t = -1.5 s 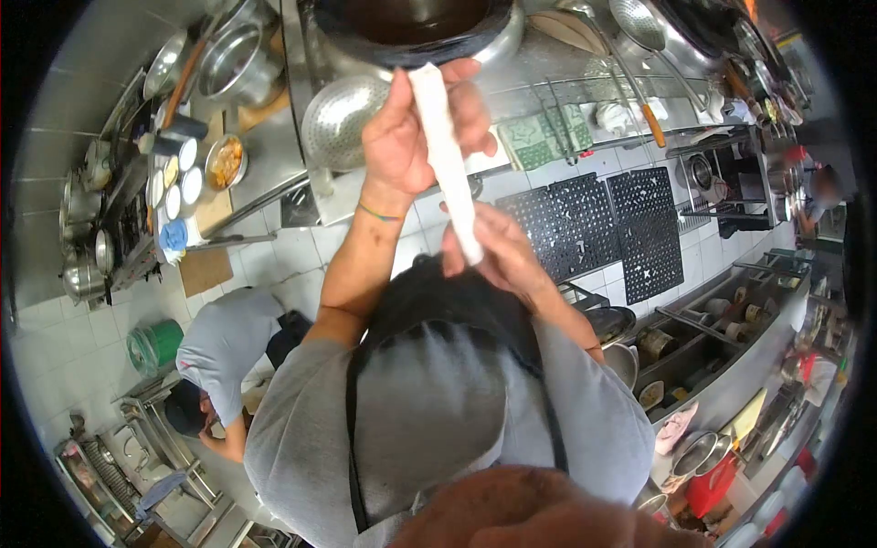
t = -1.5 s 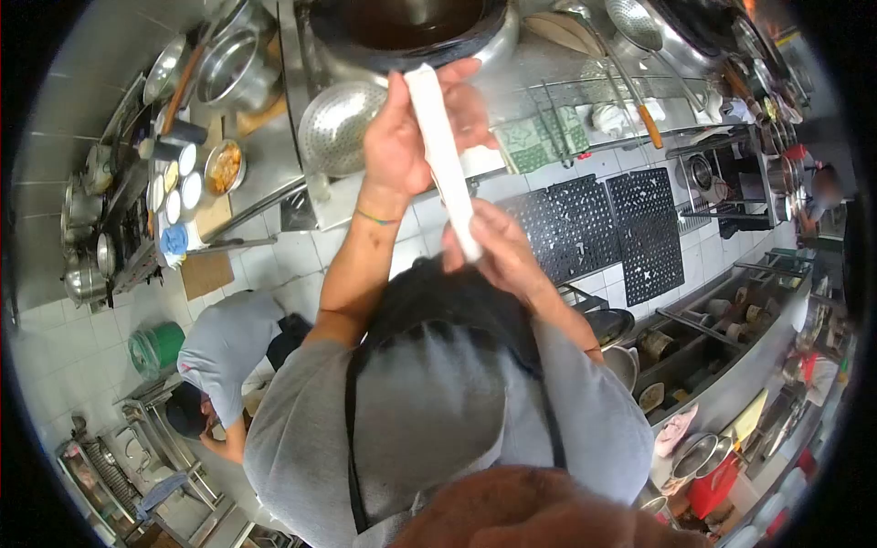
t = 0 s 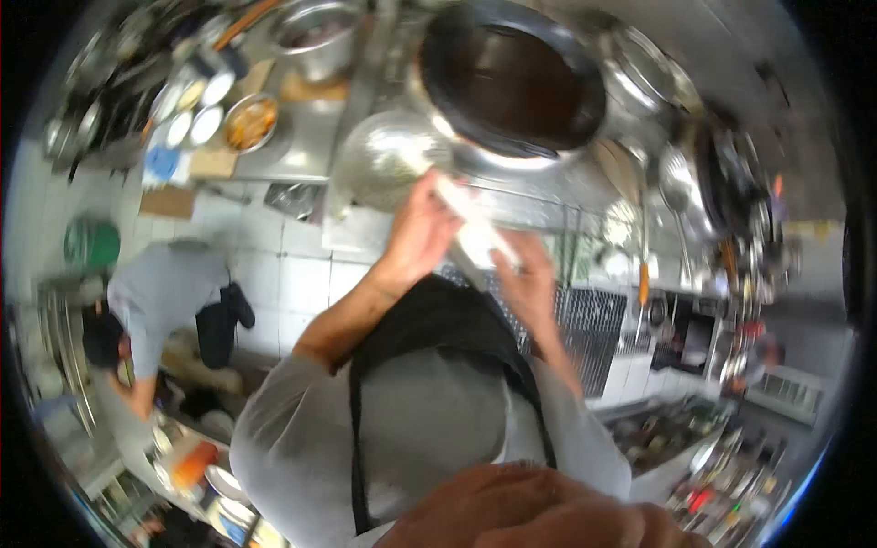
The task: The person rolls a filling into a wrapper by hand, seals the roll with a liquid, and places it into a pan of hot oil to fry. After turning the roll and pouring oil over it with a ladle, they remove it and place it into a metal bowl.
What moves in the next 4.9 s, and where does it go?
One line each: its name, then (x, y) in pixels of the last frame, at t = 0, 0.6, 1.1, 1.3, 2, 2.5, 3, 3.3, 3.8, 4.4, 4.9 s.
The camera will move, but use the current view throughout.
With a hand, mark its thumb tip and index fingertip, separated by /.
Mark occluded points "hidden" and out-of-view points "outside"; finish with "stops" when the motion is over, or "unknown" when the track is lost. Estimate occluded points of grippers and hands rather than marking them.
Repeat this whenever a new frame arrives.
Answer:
spring roll: (473, 219) (327, 210) (355, 252) (364, 248) (300, 277) (294, 262) (316, 245) (334, 242) (347, 246) (482, 213) (541, 126)
metal ladle with wooden handle: (644, 226) (641, 228) (660, 188) (621, 130) (342, 27) outside (564, 92) (618, 121) (666, 229) (650, 235) (650, 235)
left hand: (431, 171)/(449, 177) (290, 176)/(321, 187) (329, 214)/(349, 226) (357, 212)/(363, 228) (281, 247)/(287, 265) (277, 230)/(281, 251) (306, 208)/(307, 227) (331, 203)/(329, 220) (348, 209)/(346, 228) (473, 164)/(482, 183) (534, 99)/(537, 110)
right hand: (493, 254)/(502, 225) (639, 289)/(646, 283) (633, 262)/(634, 265) (611, 193)/(606, 178) (345, 33)/(352, 35) outside/(405, 7) (600, 117)/(582, 119) (630, 189)/(642, 164) (657, 277)/(666, 262) (516, 223)/(497, 209) (537, 121)/(532, 129)

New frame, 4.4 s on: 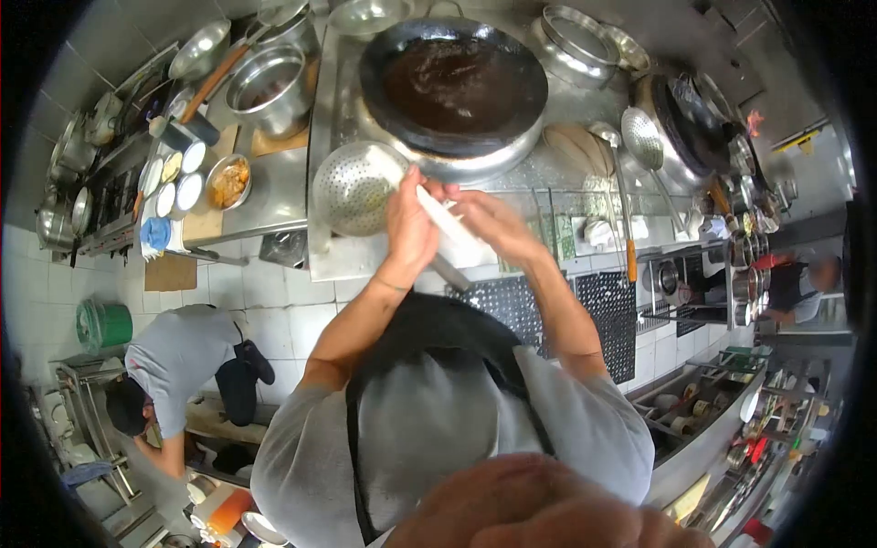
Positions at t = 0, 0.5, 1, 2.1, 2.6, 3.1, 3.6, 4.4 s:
spring roll: (433, 208) (475, 115) (502, 97) (460, 79) stops
left hand: (410, 165)/(424, 180) (450, 93)/(462, 103) (394, 158)/(402, 155) outside unknown
right hand: (467, 210)/(450, 203) (461, 112)/(461, 121) (490, 86)/(501, 84) (485, 387)/(488, 387) (527, 321)/(524, 322) (505, 347)/(504, 349) (514, 332)/(510, 335) (507, 338)/(504, 341)

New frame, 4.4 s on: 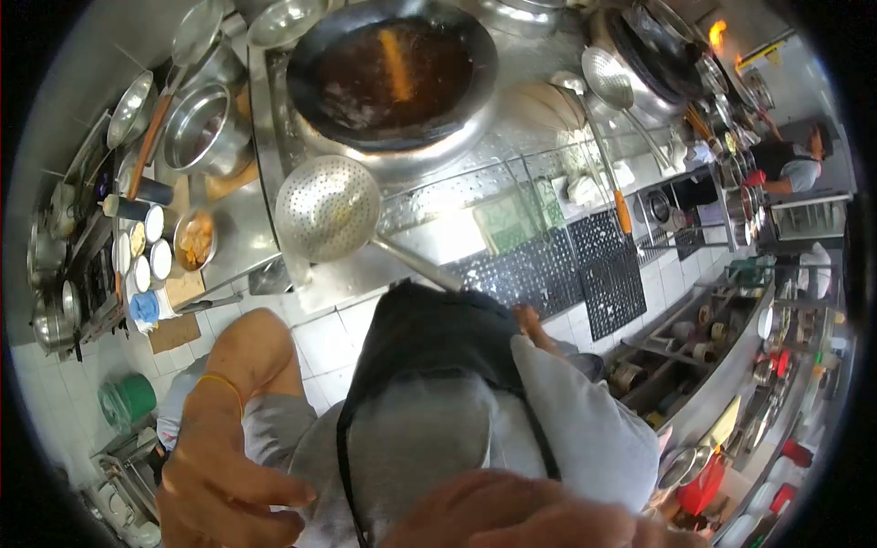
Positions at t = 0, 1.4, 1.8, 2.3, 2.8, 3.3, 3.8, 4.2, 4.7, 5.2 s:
left hand: outside (450, 131)/(441, 127) (455, 125)/(443, 122) (455, 124)/(442, 118) (460, 125)/(432, 94) (454, 122)/(427, 90) stops
right hand: (512, 309)/(510, 312) (518, 225)/(517, 228) (508, 214)/(503, 212) (511, 218)/(506, 218) (501, 228)/(501, 227) (510, 214)/(504, 218) (506, 218)/(503, 218) (513, 217)/(510, 217) (502, 218)/(500, 218) (520, 217)/(514, 217)

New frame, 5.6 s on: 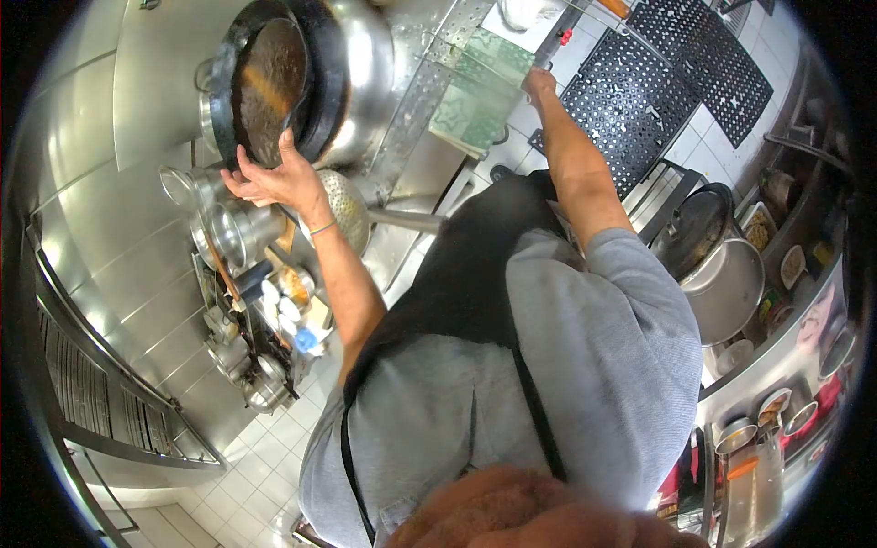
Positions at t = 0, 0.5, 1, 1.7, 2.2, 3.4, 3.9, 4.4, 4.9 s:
left hand: (287, 129)/(239, 149) (289, 129)/(240, 148) (347, 168)/(308, 166) (384, 225)/(390, 254) (365, 236)/(363, 259) (475, 168)/(463, 197) (674, 118)/(655, 143) outside unknown
right hand: (527, 67)/(528, 67) (526, 65)/(523, 70) (583, 155)/(589, 153) (556, 134)/(557, 136) (582, 185)/(588, 184) (619, 165)/(627, 168) (666, 184)/(668, 186) (709, 169)/(726, 162) (819, 303)/(831, 307)

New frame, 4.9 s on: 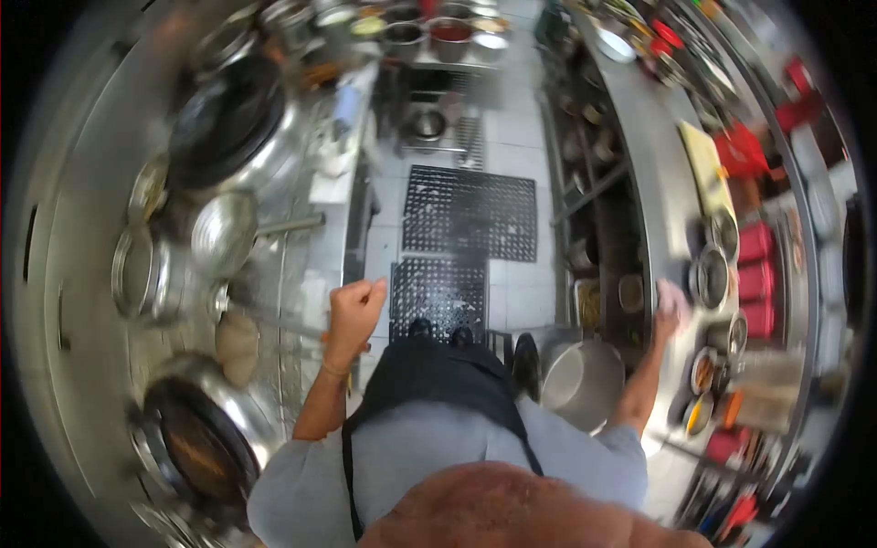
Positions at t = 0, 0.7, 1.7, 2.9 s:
left hand: (381, 282)/(367, 304) (464, 317)/(442, 338) (589, 309)/(601, 304) (526, 464)/(536, 459)
right hand: (657, 305)/(670, 291) (660, 299)/(663, 297) (478, 462)/(490, 475) (470, 456)/(472, 456)

